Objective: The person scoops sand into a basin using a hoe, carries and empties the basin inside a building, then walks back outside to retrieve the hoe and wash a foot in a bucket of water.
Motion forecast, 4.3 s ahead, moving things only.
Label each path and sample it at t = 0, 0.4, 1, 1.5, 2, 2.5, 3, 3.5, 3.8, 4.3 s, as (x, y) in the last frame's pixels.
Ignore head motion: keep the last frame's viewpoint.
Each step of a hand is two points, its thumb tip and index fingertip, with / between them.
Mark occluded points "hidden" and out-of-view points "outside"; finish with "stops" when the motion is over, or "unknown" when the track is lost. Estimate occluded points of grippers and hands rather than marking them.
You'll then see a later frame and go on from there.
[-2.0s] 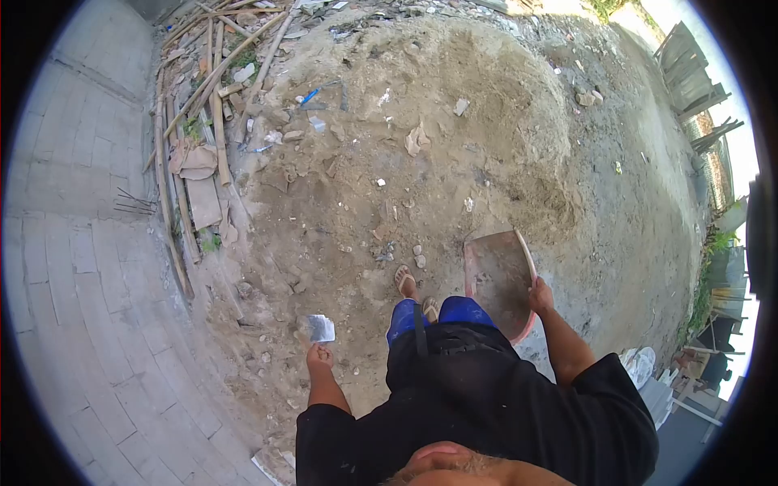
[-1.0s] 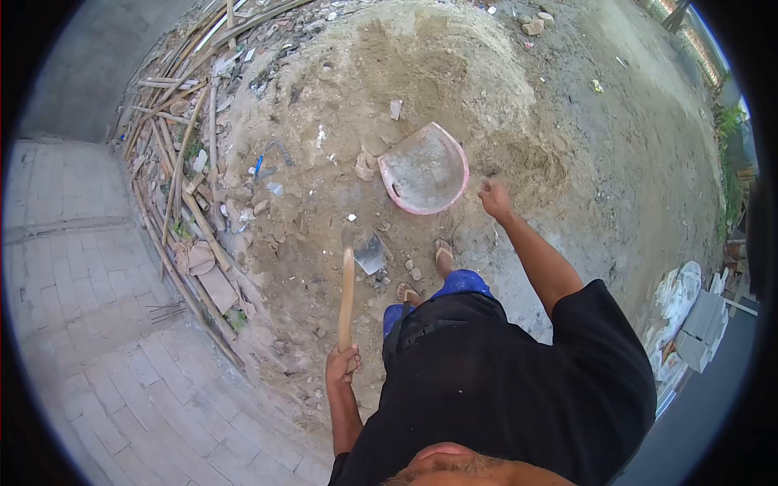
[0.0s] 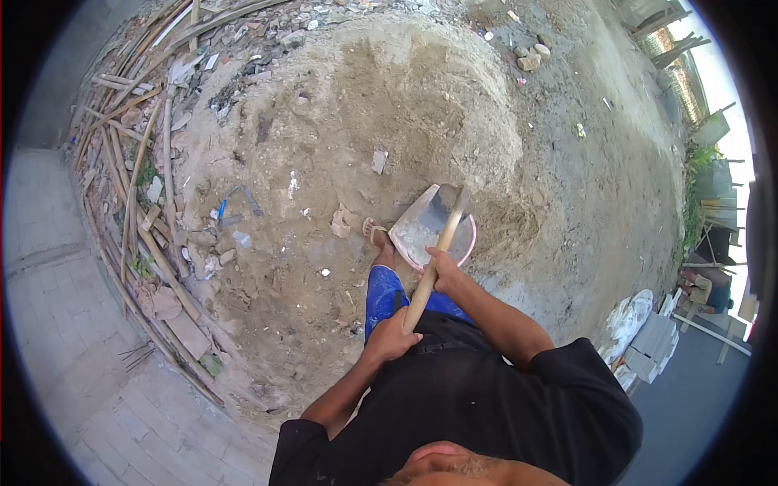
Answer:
wooden-handled hoe: (445, 241) (427, 197) (398, 156) (378, 153) (427, 127) (431, 142) (447, 191) (407, 85) (409, 127) (436, 161)
left hand: (419, 336)/(410, 309) (403, 289)/(393, 262) (364, 231)/(361, 210) (409, 252)/(390, 233) (450, 194)/(425, 186) (448, 160)/(430, 158) (476, 218)/(465, 217) (418, 109)/(398, 96) (422, 153)/(404, 141) (457, 186)/(445, 181)
right hand: (428, 248)/(427, 259) (413, 214)/(415, 220) (383, 178)/(384, 181) (371, 195)/(374, 194) (430, 161)/(431, 162) (452, 194)/(455, 190) (500, 263)/(501, 248) (420, 129)/(419, 130) (424, 176)/(423, 176) (467, 228)/(467, 224)

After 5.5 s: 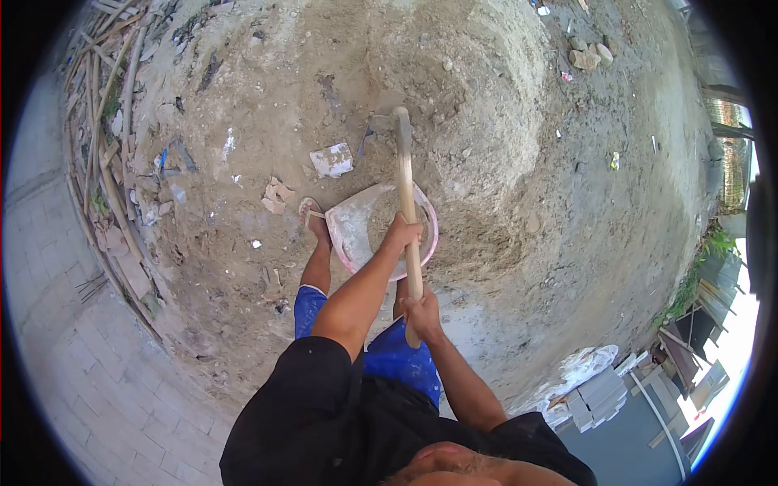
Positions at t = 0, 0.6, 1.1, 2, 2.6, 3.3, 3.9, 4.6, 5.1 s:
wooden-handled hoe: (407, 197) (357, 198) (306, 144) (383, 235) (344, 170) (386, 236) (406, 189) (402, 190) (369, 208)
red and white wrapper: (331, 160) (331, 160) (331, 160) (331, 160) (331, 160) (331, 160) (339, 211) (308, 224) (193, 187)
left hand: (422, 230)/(413, 220) (386, 266)/(377, 251) (328, 165)/(313, 157) (415, 304)/(402, 286) (366, 200)/(356, 195) (414, 302)/(402, 290) (343, 222)/(336, 212) (316, 225)/(299, 222) (390, 215)/(381, 219)
right hand: (405, 302)/(410, 293) (390, 336)/(396, 320) (314, 226)/(317, 221) (414, 370)/(420, 355) (362, 273)/(375, 256) (414, 367)/(423, 346) (408, 291)/(417, 279) (398, 305)/(407, 299) (406, 325)/(415, 306)

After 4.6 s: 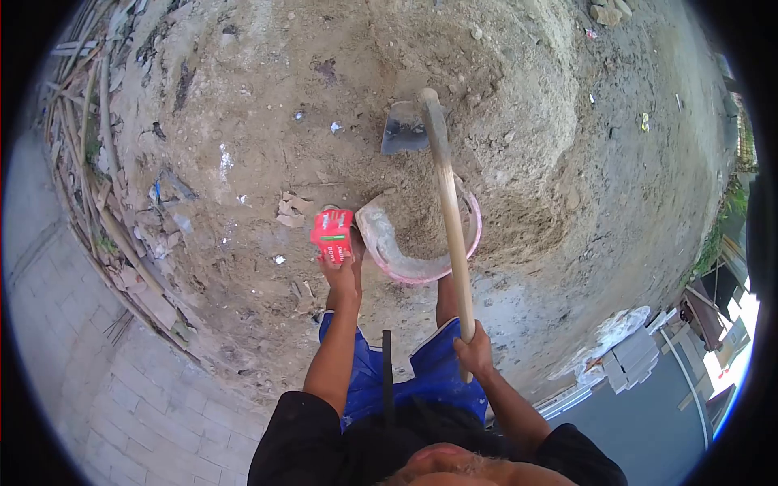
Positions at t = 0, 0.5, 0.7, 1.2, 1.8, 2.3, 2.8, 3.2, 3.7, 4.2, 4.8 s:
wooden-handled hoe: (447, 200) (410, 229) (400, 261) (259, 219) (389, 223) (423, 267) (311, 205) (327, 246) (389, 231) (446, 286) (577, 67)
red and white wrapper: (333, 233) (197, 216) stops
left hand: (347, 252)/(326, 248) (437, 233)/(426, 237) (434, 278)/(422, 276) (286, 212)/(272, 209) (419, 231)/(395, 220) (465, 328)/(444, 307) (343, 240)/(322, 229) (353, 267)/(329, 255) (414, 243)/(398, 233) (482, 340)/(475, 335) (587, 136)/(539, 78)
right hand: (458, 340)/(466, 329) (466, 355)/(474, 333) (473, 381)/(479, 359) (319, 304)/(320, 290) (432, 331)/(434, 320) (472, 401)/(476, 383) (354, 328)/(355, 312) (360, 352)/(359, 341) (419, 339)/(423, 325) (487, 408)/(494, 388) (549, 143)/(545, 132)

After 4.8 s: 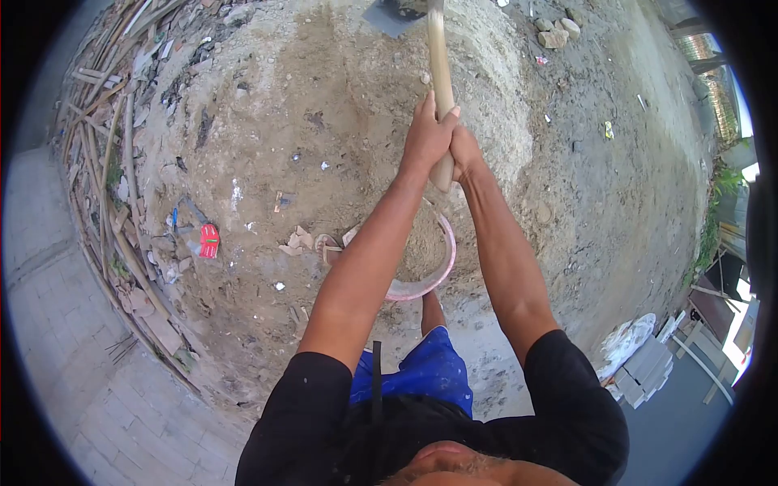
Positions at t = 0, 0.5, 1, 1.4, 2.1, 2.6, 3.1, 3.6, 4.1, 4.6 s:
wooden-handled hoe: (441, 75) (436, 123) (450, 164) (436, 275) outside outside outside (432, 158) (427, 253) outside
left hand: (456, 113)/(424, 91) (373, 298)/(365, 293) (404, 252)/(395, 243) (466, 305)/(459, 305) (424, 22)/(396, 11) (288, 219)/(279, 218) (322, 188)/(311, 186) (418, 123)/(426, 146) (449, 278)/(443, 272) (362, 51)/(345, 40)
right hand: (434, 126)/(433, 121) (425, 171)/(428, 168) (456, 247)/(461, 241) (483, 383)/(488, 362) (417, 134)/(428, 134) (384, 33)/(382, 40) (390, 19)/(390, 24) (456, 268)/(458, 253) (483, 376)/(484, 355) outside/(390, 0)

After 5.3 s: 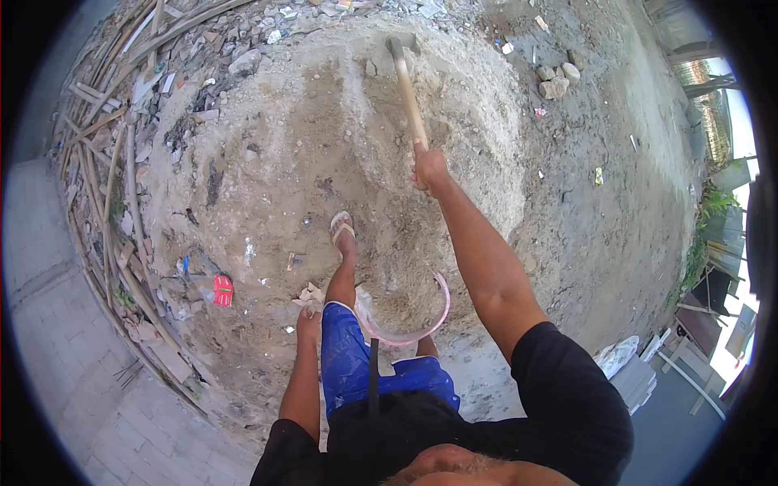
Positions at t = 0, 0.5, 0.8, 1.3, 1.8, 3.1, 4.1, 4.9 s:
wooden-handled hoe: (410, 103) (426, 223) (423, 331) (391, 327) (389, 143) (422, 326) (423, 281) (440, 329)
left hand: (319, 309)/(307, 305) (402, 204)/(424, 212) (436, 332)/(433, 332) (425, 349)/(420, 346) (350, 405)/(336, 389) (428, 359)/(434, 356) (449, 354)/(423, 330) (475, 365)/(464, 359)
right hand: (415, 141)/(415, 160) (453, 324)/(459, 314) (465, 423)/(470, 410) (460, 415)/(464, 405) (401, 265)/(410, 249) (441, 432)/(447, 423) (435, 372)/(434, 366) (485, 413)/(486, 405)

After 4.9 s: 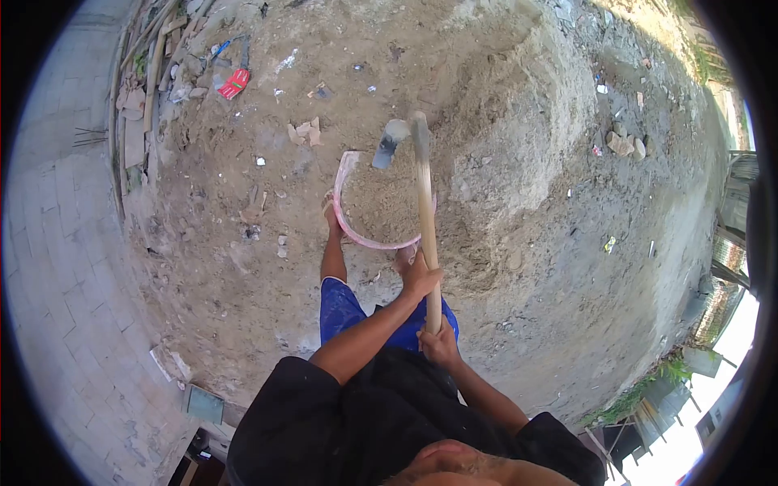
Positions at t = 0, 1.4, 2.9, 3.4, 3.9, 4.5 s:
wooden-handled hoe: (425, 204) (365, 86) hidden hidden hidden hidden
pink plastic scoop basin: (384, 202) (379, 196) (171, 409) (201, 443) (219, 462) (224, 465)
left hand: (438, 271)/(429, 257) (338, 194)/(336, 198) (191, 439)/(198, 433) (216, 463)/(219, 458) (233, 476)/(236, 472) (236, 476)/(237, 474)
right hand: (420, 334)/(426, 324) (437, 193)/(434, 200) (132, 386)/(139, 375) (173, 431)/(178, 426) (198, 454)/(201, 450) (206, 457)/(209, 456)

